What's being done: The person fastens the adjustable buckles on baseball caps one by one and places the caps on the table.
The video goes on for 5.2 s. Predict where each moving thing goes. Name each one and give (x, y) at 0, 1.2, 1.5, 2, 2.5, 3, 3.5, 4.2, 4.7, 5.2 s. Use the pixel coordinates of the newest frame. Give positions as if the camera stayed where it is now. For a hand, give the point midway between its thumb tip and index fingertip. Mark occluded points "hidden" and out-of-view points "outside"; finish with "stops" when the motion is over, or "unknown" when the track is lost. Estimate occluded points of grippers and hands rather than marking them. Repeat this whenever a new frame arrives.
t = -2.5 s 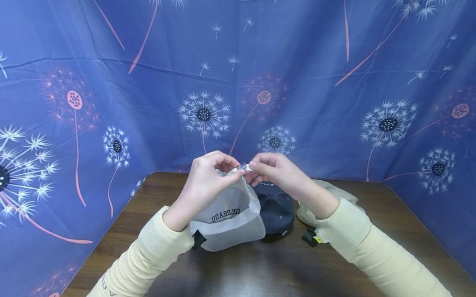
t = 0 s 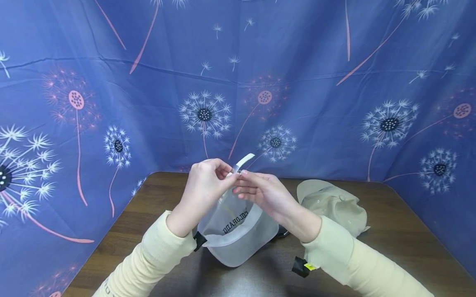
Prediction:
white baseball cap: (235, 223) (237, 232) (238, 232) (239, 230) (236, 214) (243, 184) (241, 166) (233, 162) (229, 164) (219, 162)
left hand: (238, 175) (245, 182) (245, 183) (244, 185) (227, 185) (212, 191) (229, 213) (238, 216) (236, 215) (219, 203)
right hand: (241, 177) (245, 177) (246, 177) (248, 179) (248, 163) (259, 130) (264, 114) (251, 116) (250, 125) (253, 140)

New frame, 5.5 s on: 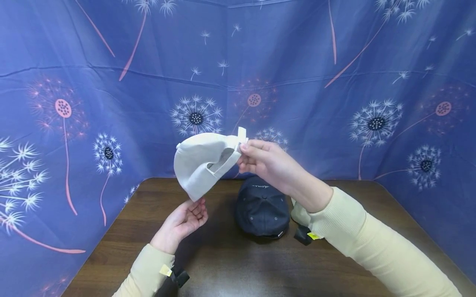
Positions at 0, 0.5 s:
left hand: (202, 200) (190, 189)
right hand: (243, 153) (250, 167)

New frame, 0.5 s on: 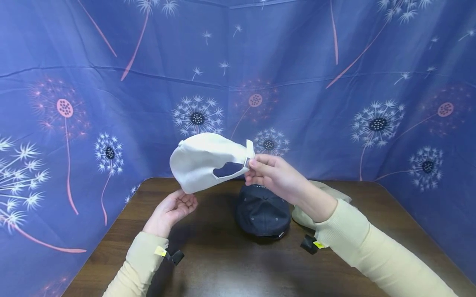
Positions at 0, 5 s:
white baseball cap: (207, 161) (200, 205)
right hand: (251, 167) (229, 191)

